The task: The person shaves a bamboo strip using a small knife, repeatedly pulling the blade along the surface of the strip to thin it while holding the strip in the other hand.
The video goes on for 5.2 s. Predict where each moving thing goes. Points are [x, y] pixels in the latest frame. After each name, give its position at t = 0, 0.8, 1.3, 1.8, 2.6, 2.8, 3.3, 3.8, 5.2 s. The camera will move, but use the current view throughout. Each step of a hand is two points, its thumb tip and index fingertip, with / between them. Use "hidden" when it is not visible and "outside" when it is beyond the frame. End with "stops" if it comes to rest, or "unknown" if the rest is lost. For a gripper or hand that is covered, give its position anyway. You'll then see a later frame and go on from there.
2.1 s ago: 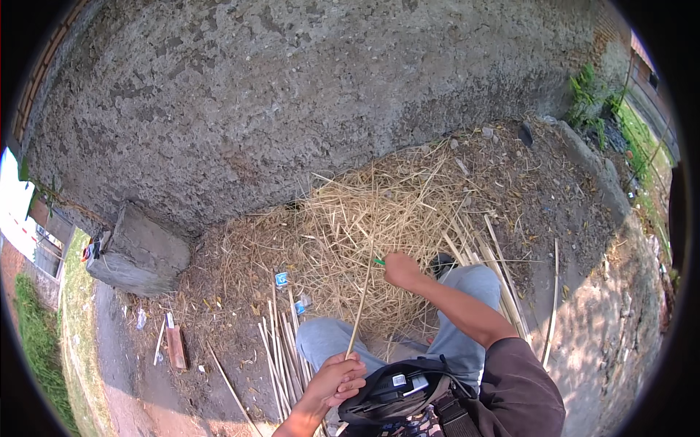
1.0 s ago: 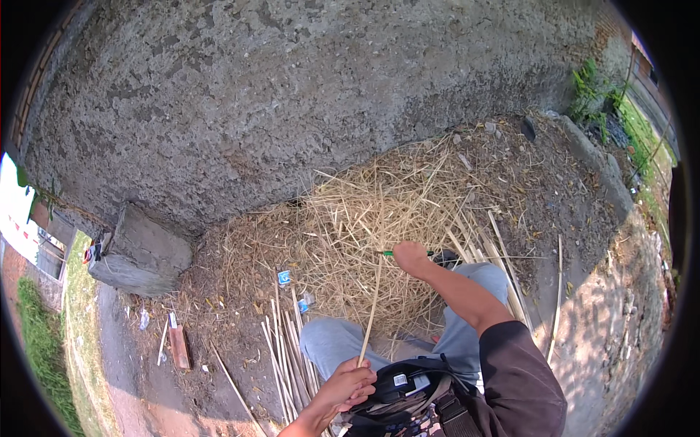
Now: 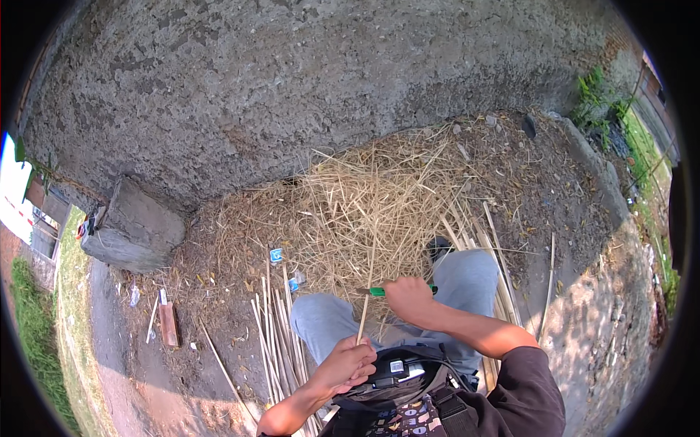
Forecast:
long bamboo strip: [369, 288] [365, 283] [352, 279] [358, 279] [374, 207] [371, 194] [385, 197] [339, 246] [262, 300]
green utility knife: [394, 291] [393, 229] [381, 237] [390, 225] [389, 225] [383, 232] [385, 229] [357, 248] [441, 330]
left hand: [376, 348]/[368, 346] [367, 349]/[359, 347] [350, 344]/[342, 342] [355, 355]/[347, 351] [327, 364]/[322, 365] [317, 355]/[308, 353] [295, 342]/[282, 335] [301, 356]/[265, 346] [151, 418]/[148, 400]
right hand: [393, 293]/[394, 291] [391, 233]/[392, 232] [382, 247]/[383, 247] [386, 231]/[388, 228] [377, 231]/[377, 224] [366, 232]/[361, 226] [362, 236]/[366, 227] [335, 250]/[338, 252] [437, 333]/[439, 328]

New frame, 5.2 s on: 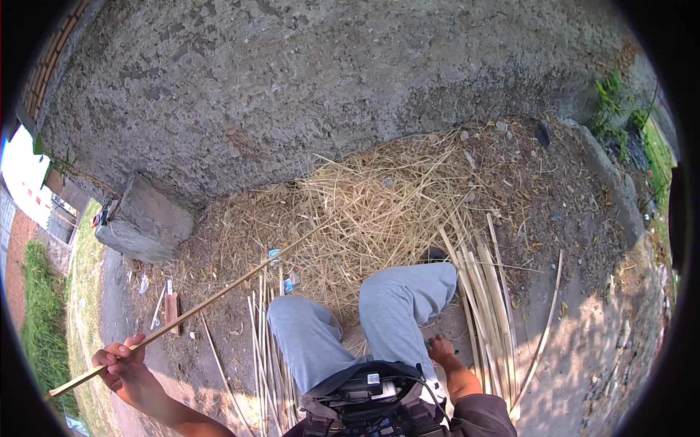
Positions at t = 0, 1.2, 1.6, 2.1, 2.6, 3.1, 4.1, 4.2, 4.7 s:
long bamboo strip: [219, 294] [152, 163] [277, 179] [278, 189] [275, 196] [254, 191] [237, 203] [236, 207] [222, 220]
green utility knife: [432, 345] [519, 306] [406, 248] [374, 269] [370, 274] [370, 273] [361, 287] [376, 283] [378, 294]
machete with dark blade: hidden [498, 266] [360, 205] [351, 250] [350, 250] [346, 250] [345, 273] [361, 275] [368, 285]
right hand: [427, 347]/[431, 342] [500, 299]/[497, 315] [382, 240]/[389, 261] [357, 265]/[371, 278] [357, 275]/[365, 281] [358, 277]/[368, 288] [355, 290]/[369, 291] [366, 292]/[378, 295] [376, 304]/[387, 303]

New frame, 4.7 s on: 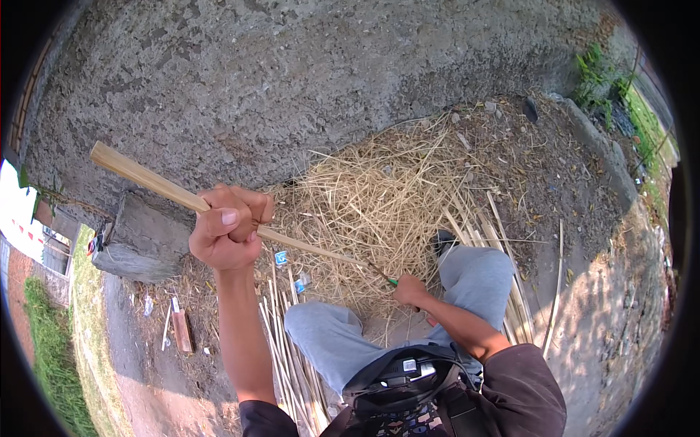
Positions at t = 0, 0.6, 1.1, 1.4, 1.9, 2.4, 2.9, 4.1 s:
long bamboo strip: [259, 229] [197, 313] [250, 269] [297, 261] [330, 253] [335, 242] [364, 232] [368, 243]
green utility knife: [394, 283] [544, 246] [487, 363] [496, 333] [512, 249] [436, 215] [438, 222] [433, 225]
machete with dark blade: [383, 275] [539, 199] hidden hidden hidden hidden hidden hidden
left hand: [234, 216]/[222, 236] [25, 287]/[35, 305] [106, 320]/[118, 326] [147, 310]/[159, 316] [170, 311]/[180, 316] [180, 318]/[187, 321] [201, 302]/[209, 305] [208, 321]/[216, 324]
right hand: [394, 293]/[404, 291] [531, 237]/[534, 235] [483, 365]/[488, 364] [486, 364]/[487, 365] [502, 233]/[499, 244] [420, 206]/[421, 215] [486, 218]/[440, 215] [442, 212]/[428, 219]

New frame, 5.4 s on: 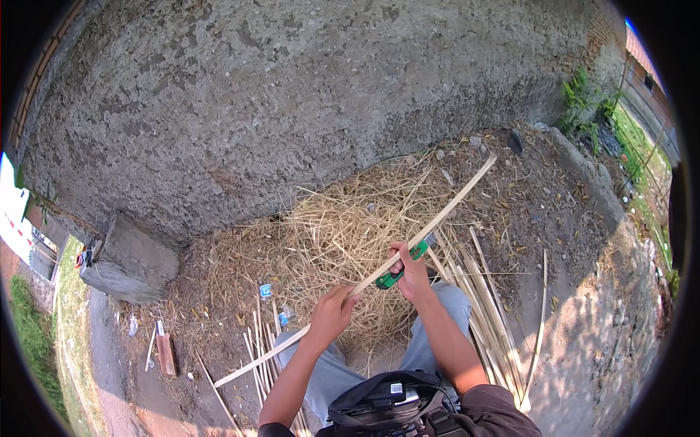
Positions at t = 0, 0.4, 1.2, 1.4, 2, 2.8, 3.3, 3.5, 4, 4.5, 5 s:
long bamboo strip: [366, 282] [360, 290] [361, 296] [354, 296] [341, 299] [342, 308] [343, 304] [341, 306] [348, 308] [349, 306] [352, 318]
green utility knife: [406, 262] [400, 264] [394, 269] [392, 273] [366, 300] [361, 313] [370, 307] [365, 303] [374, 305] [373, 306] [407, 250]
left hand: [359, 298]/[354, 289] [350, 301]/[352, 306] [344, 325]/[338, 323] [340, 325]/[338, 328] [333, 322]/[343, 333] [338, 327]/[337, 334] [343, 324]/[343, 335] [350, 324]/[343, 336] [360, 330]/[346, 341] [355, 343]/[345, 343] [343, 366]/[334, 366]
right hand: [403, 243]/[391, 244] [382, 256]/[381, 258] [378, 263]/[380, 266] [385, 260]/[390, 253] [357, 303]/[361, 293] [352, 317]/[358, 309] [364, 307]/[367, 305] [362, 303]/[367, 303] [370, 305]/[372, 303] [367, 307]/[369, 304] [400, 250]/[401, 247]

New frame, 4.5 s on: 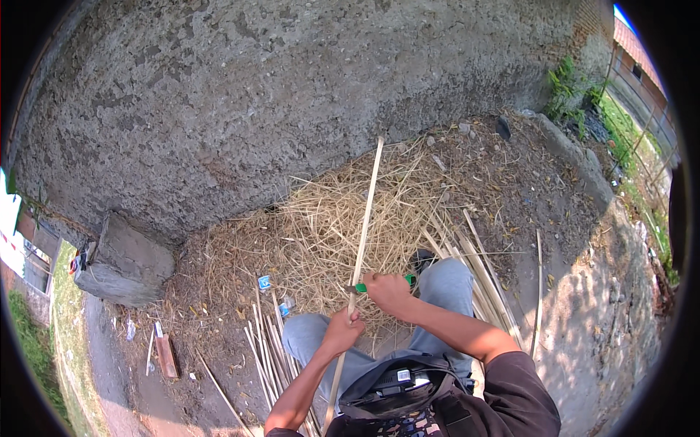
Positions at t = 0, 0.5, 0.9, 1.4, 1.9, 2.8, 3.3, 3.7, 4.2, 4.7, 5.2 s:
long bamboo strip: [354, 286] [359, 297] [345, 320] [342, 324] [344, 337] [353, 345] [339, 338] [348, 322] [287, 334] [312, 305] [314, 320]
green utility knife: [377, 285] [407, 228] [402, 215] [405, 209] [416, 222] [426, 225] [411, 233] [433, 223] [426, 207] [401, 227] [418, 222]
left hand: [363, 323]/[353, 323] [353, 348]/[345, 347] [334, 387]/[326, 387] [326, 397]/[319, 396] [319, 401]/[320, 395] [324, 415]/[322, 415] [312, 408]/[310, 404] [310, 420]/[308, 417] [278, 380]/[269, 384] [274, 376]/[265, 374] [263, 378]/[255, 378]
right hand: [372, 286]/[374, 283] [400, 228]/[401, 225] [401, 220]/[398, 215] [401, 216]/[399, 213] [410, 228]/[409, 225] [421, 229]/[421, 228] [407, 234]/[407, 234] [426, 226]/[426, 226] [412, 213]/[421, 214] [382, 219]/[383, 226] [414, 213]/[403, 201]

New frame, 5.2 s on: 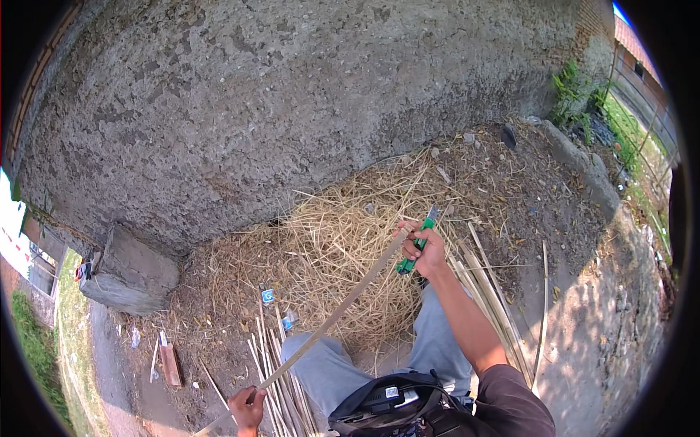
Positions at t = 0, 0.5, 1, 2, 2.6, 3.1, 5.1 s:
long bamboo strip: [312, 340] [299, 343] [282, 335] [297, 302] [323, 296] [330, 303] [333, 306]
green utility knife: [418, 243] [414, 246] [417, 243] [448, 241] [463, 241] [427, 231] [422, 260]
left hand: [263, 393]/[255, 392] [249, 389]/[241, 389] [236, 372]/[230, 373] [261, 319]/[251, 322] [289, 318]/[278, 317] [315, 325]/[303, 330] [309, 333]/[298, 332]
right hand: [413, 233]/[402, 222] [403, 232]/[395, 234] [399, 233]/[396, 234] [443, 217]/[440, 219] [475, 216]/[468, 219] [427, 231]/[427, 216] [401, 263]/[402, 263]

